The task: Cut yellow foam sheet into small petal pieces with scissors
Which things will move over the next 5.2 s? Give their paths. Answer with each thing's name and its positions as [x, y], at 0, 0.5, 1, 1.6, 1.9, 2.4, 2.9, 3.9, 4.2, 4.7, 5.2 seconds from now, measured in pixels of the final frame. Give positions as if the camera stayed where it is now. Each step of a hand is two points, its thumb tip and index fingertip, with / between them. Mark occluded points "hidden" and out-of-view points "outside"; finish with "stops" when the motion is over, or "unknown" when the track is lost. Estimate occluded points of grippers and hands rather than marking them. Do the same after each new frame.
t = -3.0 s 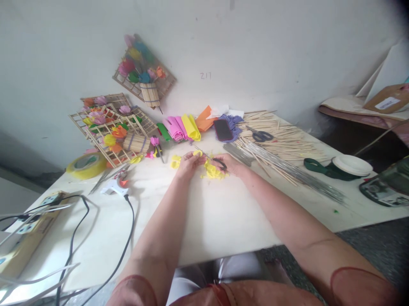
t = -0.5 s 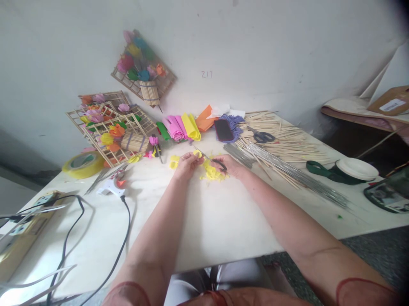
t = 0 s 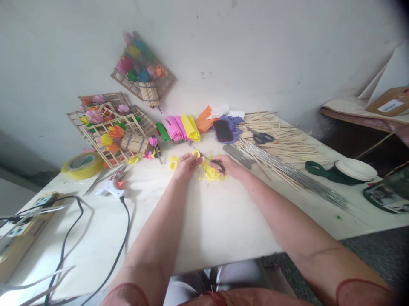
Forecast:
dark-handled scissors: [213, 164] [214, 163] [213, 164] [214, 164] [214, 164] [218, 158] [224, 155] [220, 155] [220, 153] [223, 150] [218, 154]
small yellow foam petal: [196, 154] [197, 155] [198, 156] [199, 156] [199, 155] [199, 155] [190, 154] [175, 160] stops
left hand: [198, 154]/[196, 157] [198, 155]/[197, 157] [199, 156]/[198, 158] [199, 155]/[198, 158] [199, 156]/[197, 158] [199, 155]/[198, 157] [190, 153]/[189, 155] [208, 166]/[206, 165] [203, 161]/[204, 162] [204, 159]/[202, 160] [209, 165]/[204, 162]
right hand: [208, 165]/[212, 168] [208, 165]/[213, 168] [208, 166]/[212, 167] [208, 166]/[213, 168] [209, 165]/[213, 167] [212, 161]/[215, 163] [216, 157]/[220, 158] [215, 161]/[216, 155] [214, 159]/[216, 153] [216, 155]/[219, 149] [212, 160]/[214, 154]

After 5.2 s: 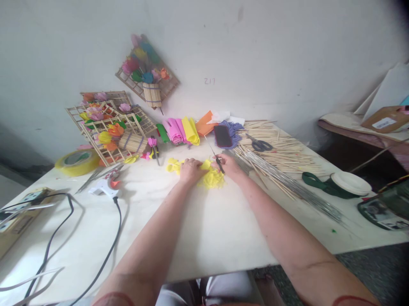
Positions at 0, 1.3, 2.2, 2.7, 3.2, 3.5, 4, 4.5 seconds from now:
dark-handled scissors: [217, 159] [215, 165] [212, 169] stops
yellow foam piece: [205, 166] [194, 154] stops
left hand: [207, 170]/[202, 166] [197, 157]/[195, 159] [196, 158]/[194, 161] [195, 158]/[194, 161] [195, 158]/[192, 161] [194, 158]/[192, 161] [194, 157]/[192, 160] [195, 158]/[196, 161]
right hand: [210, 165]/[212, 159] [211, 170]/[212, 170] [207, 170]/[212, 173] stops

